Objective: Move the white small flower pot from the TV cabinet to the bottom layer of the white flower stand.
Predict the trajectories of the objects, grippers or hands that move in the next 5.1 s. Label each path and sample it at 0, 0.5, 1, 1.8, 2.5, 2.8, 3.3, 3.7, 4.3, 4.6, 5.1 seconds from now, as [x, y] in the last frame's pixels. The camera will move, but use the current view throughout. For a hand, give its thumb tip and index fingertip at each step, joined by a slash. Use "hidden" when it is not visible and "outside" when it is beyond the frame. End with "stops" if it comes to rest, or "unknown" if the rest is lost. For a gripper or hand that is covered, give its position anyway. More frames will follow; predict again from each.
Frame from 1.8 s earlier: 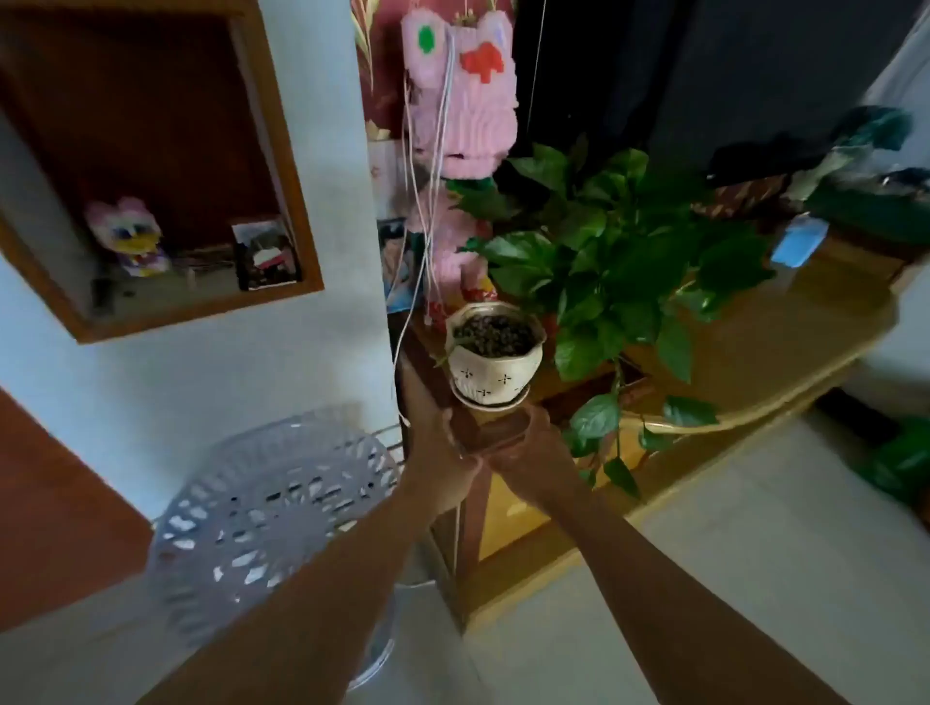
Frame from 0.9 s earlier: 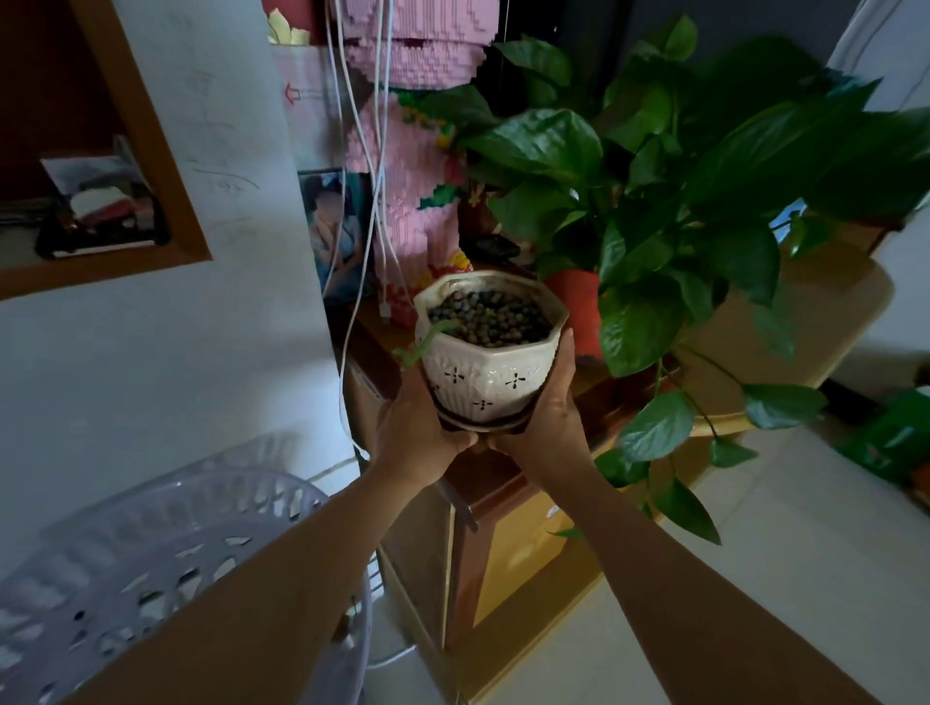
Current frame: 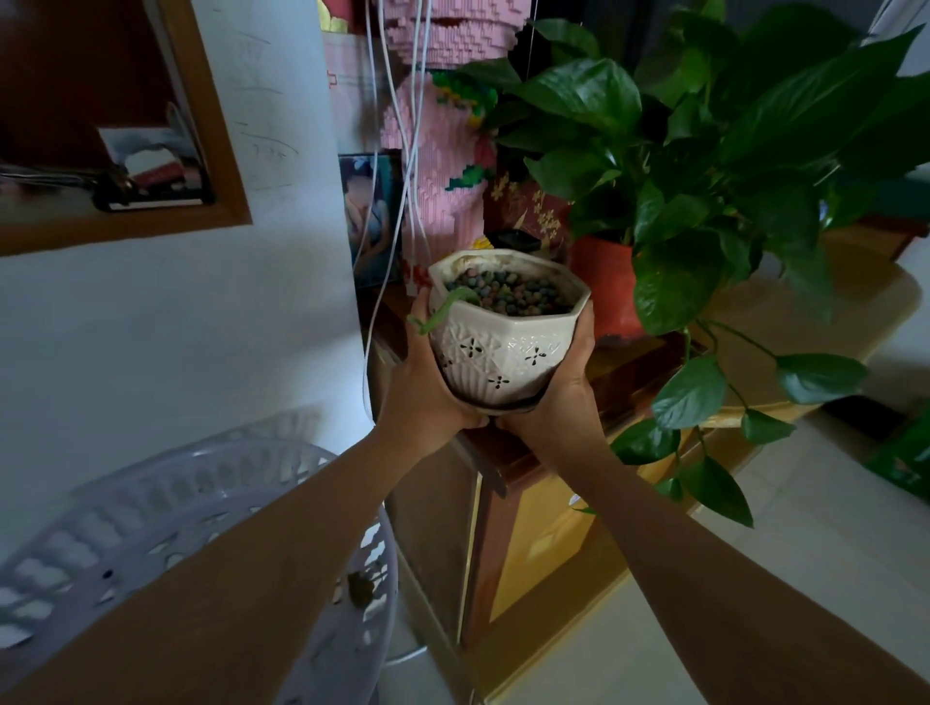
small white octagonal flower pot: [506, 329] [437, 220] [313, 22] hidden outside outside outside outside outside outside outside
left hand: [492, 424]/[427, 299] [430, 367]/[319, 183] [335, 265]/outside unknown
right hand: [482, 407]/[587, 297] [395, 338]/[555, 185] [335, 257]/[506, 3] unknown

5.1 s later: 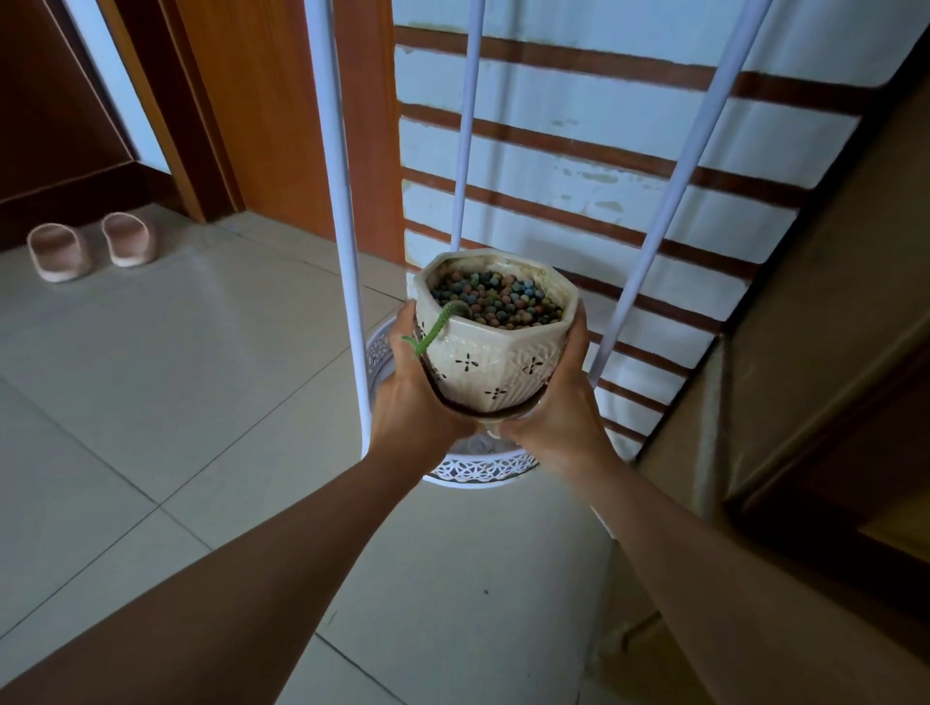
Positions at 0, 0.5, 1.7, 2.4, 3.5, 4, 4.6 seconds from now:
small white octagonal flower pot: [494, 331] [481, 332] [479, 340] stops
left hand: [492, 420]/[425, 305] [472, 416]/[405, 304] [439, 404]/[406, 364] [473, 416]/[407, 361] [456, 401]/[399, 339] [467, 393]/[399, 343] [473, 392]/[415, 353]
right hand: [474, 417]/[570, 291] [467, 398]/[552, 291] [466, 399]/[549, 306] [479, 397]/[556, 301] [465, 396]/[538, 303] [464, 388]/[534, 311] [468, 392]/[537, 303]

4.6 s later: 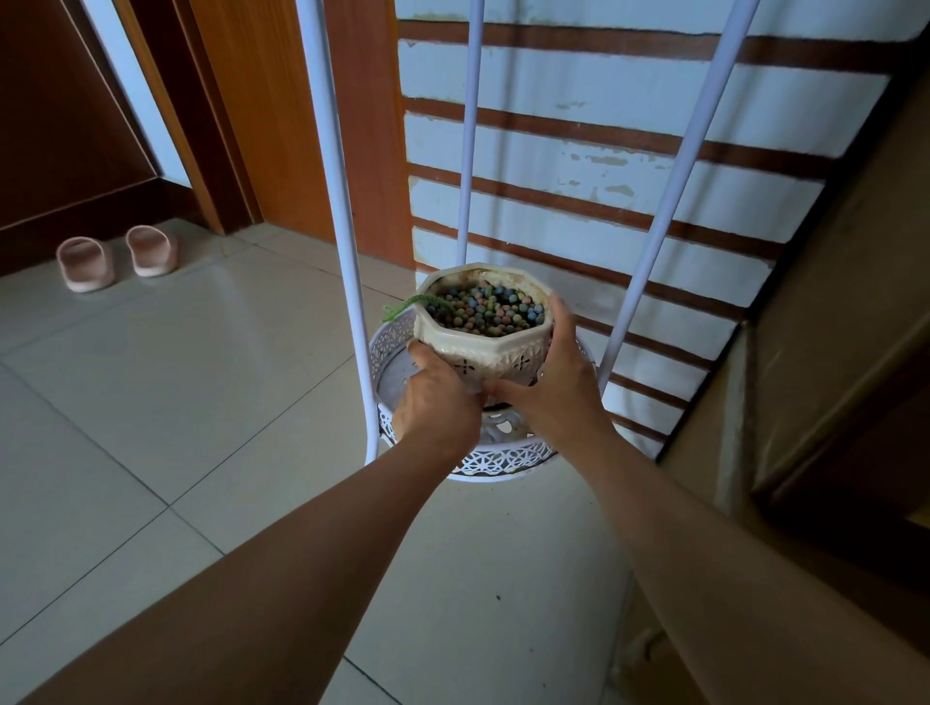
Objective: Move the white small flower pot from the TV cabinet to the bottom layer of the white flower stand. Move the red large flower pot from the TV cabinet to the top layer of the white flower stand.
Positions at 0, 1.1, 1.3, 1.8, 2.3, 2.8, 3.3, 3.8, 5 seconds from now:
left hand: [481, 383]/[420, 344] [529, 179]/[373, 122] unknown
right hand: [474, 381]/[544, 288] [584, 272]/[724, 23] unknown

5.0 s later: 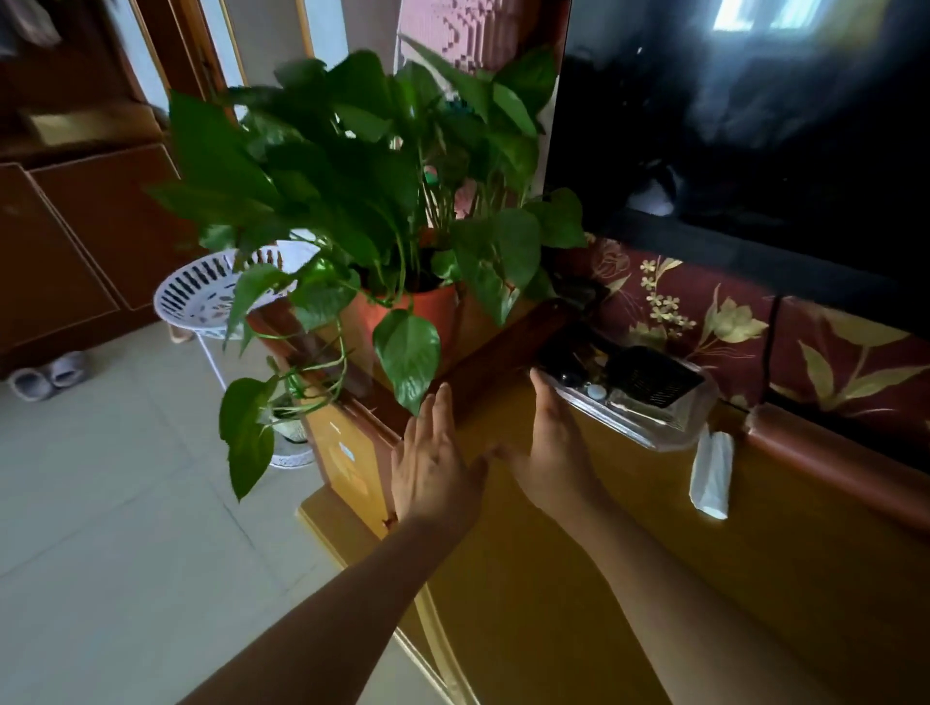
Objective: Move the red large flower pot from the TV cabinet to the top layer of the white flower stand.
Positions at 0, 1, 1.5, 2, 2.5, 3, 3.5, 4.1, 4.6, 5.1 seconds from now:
large red flower pot with leafy plant: [414, 317] [414, 299] [417, 290] [416, 277] [408, 194] outside outside outside outside outside
left hand: [488, 442]/[437, 374] [434, 374]/[369, 325] [432, 369]/[358, 303] [419, 313]/[369, 293] [410, 225]/[359, 212] outside outside outside outside outside
right hand: [485, 438]/[532, 363] [414, 374]/[474, 289] [404, 370]/[462, 275] [409, 360]/[463, 259] [408, 283]/[474, 156] [340, 72]/outside outside unknown

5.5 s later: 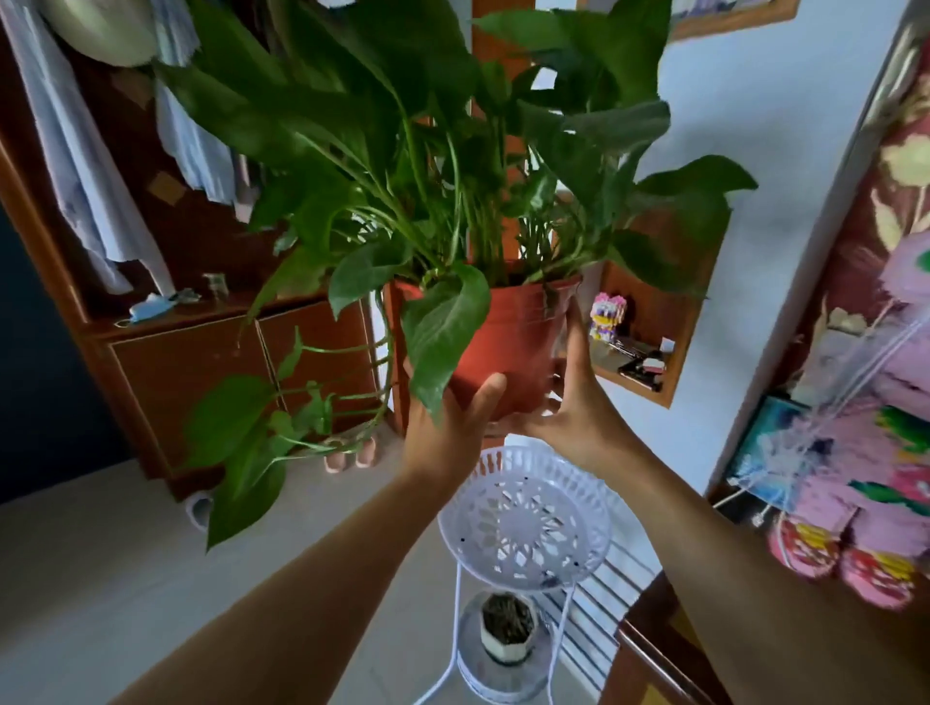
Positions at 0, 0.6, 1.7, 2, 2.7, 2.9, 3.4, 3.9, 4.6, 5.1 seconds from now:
large red flower pot with leafy plant: [490, 346] [502, 434] [514, 490] [516, 489] [520, 495] [523, 503] [521, 500] stops
left hand: [499, 367]/[468, 324] [501, 462]/[457, 419] [522, 524]/[489, 498] [523, 522]/[492, 502] [524, 529]/[491, 501] [515, 533]/[500, 525] [514, 532]/[486, 510] [511, 566]/[497, 544] [501, 621]/[487, 576] [486, 607]/[471, 558]
right hand: [485, 425]/[564, 293] [488, 499]/[559, 409] [517, 537]/[560, 480] [522, 538]/[561, 480] [523, 546]/[561, 490] [524, 547]/[572, 491] [529, 540]/[574, 487] [531, 535]/[559, 517] [511, 580]/[545, 550] [517, 605]/[552, 567]

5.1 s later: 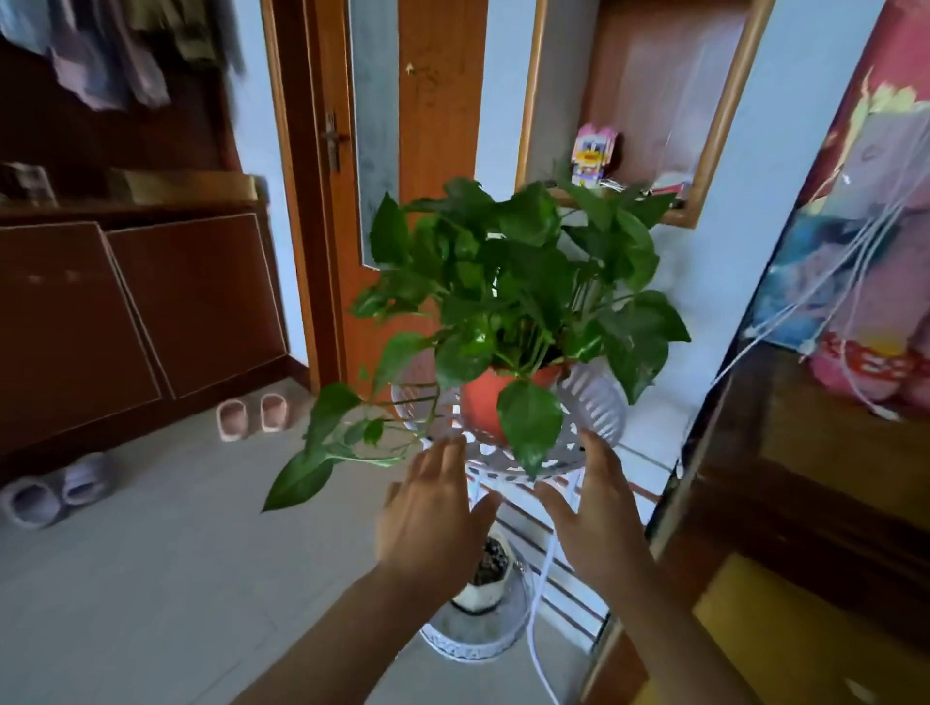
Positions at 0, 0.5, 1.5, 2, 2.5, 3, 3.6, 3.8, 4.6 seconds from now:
left hand: [497, 483]/[464, 423] [532, 355]/[482, 289] outside [171, 109]/[222, 85] [309, 154]/[352, 132] [318, 168]/[361, 142] [375, 202]/[415, 175] [384, 211]/[418, 192] [397, 261]/[429, 248]
right hand: [538, 481]/[579, 426] [552, 333]/[642, 303] [115, 92]/[327, 38] [221, 161]/[328, 116] [317, 169]/[384, 142] [326, 173]/[371, 151] [369, 198]/[399, 185] [375, 207]/[396, 196] [374, 269]/[387, 267]

